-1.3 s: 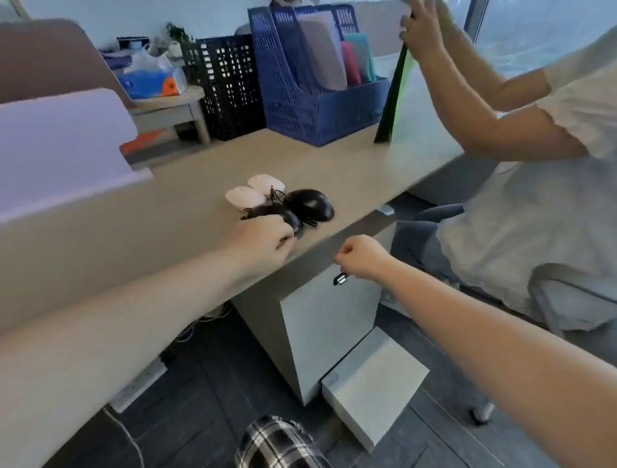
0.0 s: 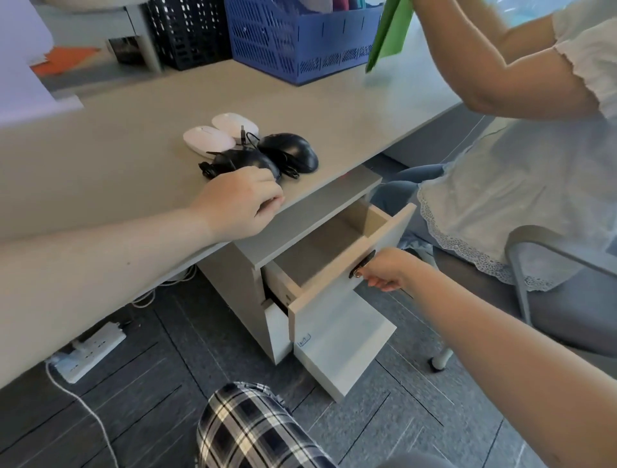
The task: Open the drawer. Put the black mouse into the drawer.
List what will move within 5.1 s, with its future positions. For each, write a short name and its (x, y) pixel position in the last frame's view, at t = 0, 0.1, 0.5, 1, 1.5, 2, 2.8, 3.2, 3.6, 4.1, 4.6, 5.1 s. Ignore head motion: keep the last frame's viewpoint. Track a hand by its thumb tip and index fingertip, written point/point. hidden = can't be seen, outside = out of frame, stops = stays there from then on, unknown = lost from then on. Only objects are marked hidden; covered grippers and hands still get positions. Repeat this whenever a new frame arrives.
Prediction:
wooden cabinet drawer: (337, 265) (339, 267) (342, 269) (358, 306) (372, 308) stops
black wired mouse: (246, 163) (246, 163) (246, 163) (246, 163) (246, 163) (258, 166) (317, 179) (375, 237) (354, 273) (345, 284) (331, 279) (331, 279)
black wired mouse: (288, 153) (288, 153) (288, 153) (288, 153) (288, 153) (285, 146) (357, 153) (385, 213) (363, 253) (351, 254) (360, 260) (360, 260)
left hand: (280, 195)/(268, 206) (280, 197)/(268, 209) (268, 209)/(267, 193) (271, 217)/(256, 219) (268, 193)/(255, 212) (282, 181)/(250, 140) (348, 204)/(310, 153) (398, 260)/(363, 214) (370, 286)/(345, 253) (364, 302)/(333, 262) (357, 250)/(344, 247) (241, 146)/(205, 127)
right hand: (362, 267)/(364, 275) (378, 258)/(387, 246) (380, 246)/(368, 251) (429, 289)/(446, 301) (410, 257)/(410, 261) (286, 152)/(293, 122) (352, 160)/(368, 137) (380, 226)/(387, 196) (359, 261)/(366, 237) (346, 266)/(353, 240) (357, 233)/(364, 238) (269, 133)/(279, 114)

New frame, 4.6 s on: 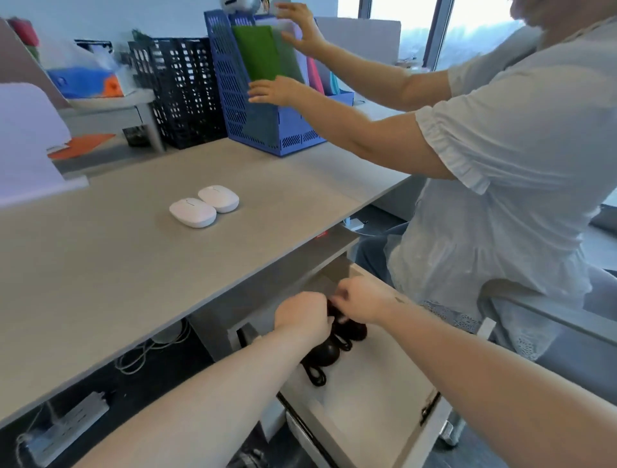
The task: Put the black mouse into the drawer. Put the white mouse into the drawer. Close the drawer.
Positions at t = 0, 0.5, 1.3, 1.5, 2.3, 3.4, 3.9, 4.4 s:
wooden cabinet drawer: (366, 376) (366, 376) (366, 376) (366, 376) (366, 376) (366, 376) (362, 377) (331, 342)
white wireless mouse: (193, 212) (193, 212) (202, 212) (217, 219) (360, 356) hidden (368, 401) (368, 401)
white wireless mouse: (219, 198) (219, 198) (219, 198) (232, 198) (382, 328) (386, 364) stops
left hand: (331, 311)/(320, 308) (216, 216)/(186, 201) (230, 220)/(189, 191) (245, 228)/(200, 201) (390, 373)/(333, 329) (391, 402)/(347, 354) (332, 275)/(318, 262) (261, 247)/(245, 249)
right hand: (332, 292)/(341, 297) (243, 204)/(254, 186) (213, 205)/(228, 179) (227, 207)/(239, 179) (378, 342)/(379, 315) (374, 339)/(382, 326) (460, 352)/(473, 327) (402, 304)/(406, 297)

